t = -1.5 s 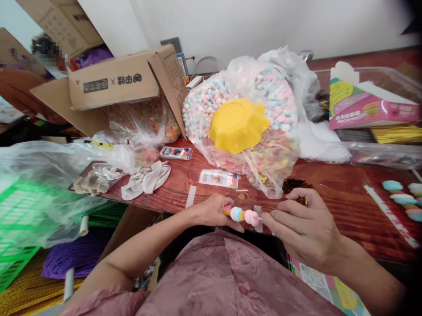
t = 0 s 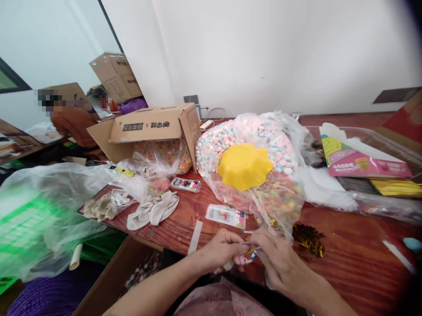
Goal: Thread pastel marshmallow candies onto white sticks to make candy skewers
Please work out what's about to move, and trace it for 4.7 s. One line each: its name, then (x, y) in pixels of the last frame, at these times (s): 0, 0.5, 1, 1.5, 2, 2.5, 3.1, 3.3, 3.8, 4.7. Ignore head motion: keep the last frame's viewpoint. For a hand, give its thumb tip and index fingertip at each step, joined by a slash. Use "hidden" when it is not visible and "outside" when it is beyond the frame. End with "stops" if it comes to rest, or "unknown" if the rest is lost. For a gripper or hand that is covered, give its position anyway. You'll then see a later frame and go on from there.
pastel marshmallow skewer: (236, 261) (245, 246) (239, 265) (232, 272) (234, 268) (236, 264) (229, 257) (237, 262) (244, 262) (244, 253)
clear printed candy sleeve: (243, 258) (248, 243) (239, 265) (232, 272) (235, 267) (239, 262) (232, 255) (239, 260) (246, 260) (246, 251)
gold twist tie: hidden hidden hidden hidden hidden hidden hidden hidden (293, 271) (246, 245)
left hand: (254, 247)/(245, 261) (251, 233)/(246, 251) (253, 254)/(253, 260) (253, 272)/(244, 276) (244, 271)/(244, 278) (248, 259)/(241, 268) (244, 247)/(235, 258) (251, 254)/(242, 266) (254, 259)/(248, 271) (249, 246)/(242, 264)
right hand: (263, 251)/(248, 253) (248, 243)/(248, 238) (250, 247)/(257, 257) (265, 263)/(249, 260) (263, 267)/(263, 286) (303, 262)/(299, 269) (311, 271)/(310, 273) (298, 265)/(294, 262) (292, 267)/(289, 271) (250, 257)/(254, 260)

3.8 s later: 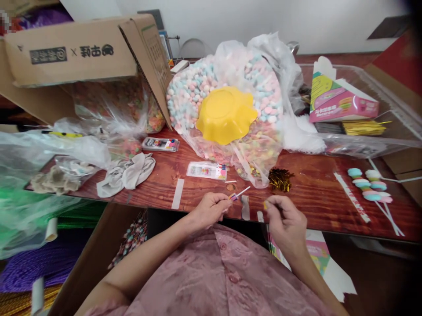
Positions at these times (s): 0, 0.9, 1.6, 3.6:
pastel marshmallow skewer: (224, 206) (224, 200) (209, 232) (195, 218)
clear printed candy sleeve: (226, 205) (226, 198) (209, 232) (195, 218)
gold twist tie: (266, 205) (226, 193) (233, 218) hidden
left hand: (233, 202)/(228, 212) (229, 194)/(222, 209) (233, 241)/(225, 241) (192, 214)/(199, 217)
right hand: (265, 203)/(262, 206) (229, 202)/(233, 204) (246, 233)/(230, 232) (201, 224)/(203, 228)

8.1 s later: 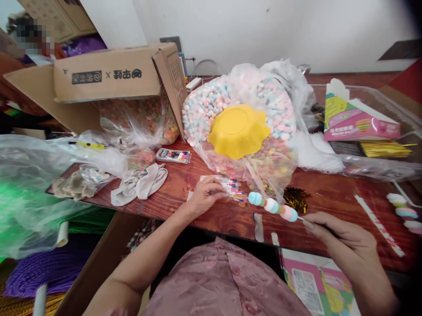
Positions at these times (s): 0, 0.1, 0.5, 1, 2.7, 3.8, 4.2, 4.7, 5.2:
blue-tipped marshmallow skewer: hidden (269, 206) (268, 214) hidden (282, 215) (263, 225) (259, 226) (253, 232) (243, 233)
clear printed candy sleeve: (230, 196) (231, 197) (235, 206) (242, 203) (251, 206) (244, 222) (244, 223) (242, 229) (240, 232)
left hand: (228, 194)/(227, 195) (229, 195)/(227, 197) (236, 208)/(236, 210) (237, 204)/(235, 203) (241, 205)/(241, 208) (244, 231)/(243, 225) (238, 224)/(240, 223) (249, 245)/(242, 228) (258, 260)/(248, 241)

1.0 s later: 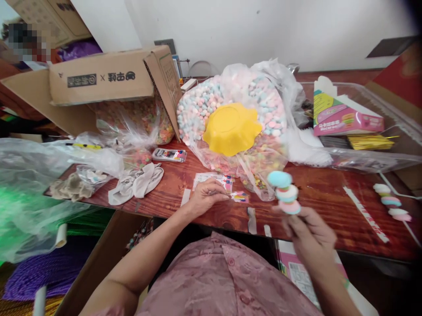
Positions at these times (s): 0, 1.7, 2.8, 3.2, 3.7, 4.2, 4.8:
blue-tipped marshmallow skewer: hidden (271, 206) (254, 216) (250, 218) (244, 224) (234, 224) (234, 222)
clear printed candy sleeve: (233, 197) (242, 199) (236, 215) (237, 216) (235, 222) stops
left hand: (229, 198)/(227, 197) (233, 198)/(232, 201) (236, 223)/(236, 218) (230, 217)/(233, 216) (242, 236)/(235, 221) (249, 249)/(240, 233) (245, 248)/(249, 212)

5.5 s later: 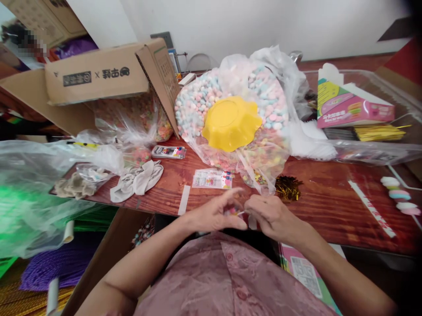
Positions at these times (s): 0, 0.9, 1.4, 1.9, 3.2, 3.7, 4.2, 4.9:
blue-tipped marshmallow skewer: (231, 212) (228, 211) (221, 216) (207, 237) (203, 217) (221, 221) (218, 221) (214, 220)
clear printed candy sleeve: (231, 212) (228, 211) (221, 216) (207, 237) (203, 217) (221, 221) (218, 221) (214, 220)
gold twist tie: hidden hidden hidden hidden (233, 204) (236, 208) (233, 208) (225, 203)
right hand: (251, 209)/(248, 221) (239, 196)/(236, 202) (242, 190)/(236, 193) (237, 226)/(231, 231) (244, 200)/(239, 203) (241, 208)/(233, 211) (245, 211)/(238, 215) (232, 208)/(223, 199)

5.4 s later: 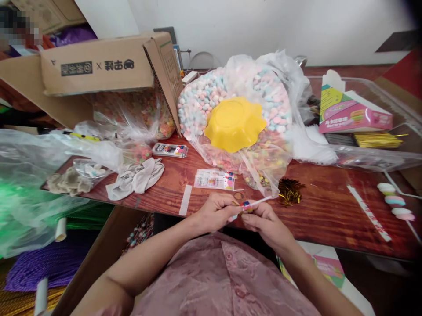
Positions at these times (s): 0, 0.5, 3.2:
blue-tipped marshmallow skewer: (233, 216) (213, 238) (191, 225)
clear printed candy sleeve: (235, 214) (213, 238) (194, 226)
gold twist tie: (241, 210) (238, 245) hidden
left hand: (246, 210)/(240, 221) (240, 253)/(237, 249) (194, 229)/(201, 231)
right hand: (240, 213)/(242, 220) (247, 249)/(234, 249) (199, 231)/(207, 231)

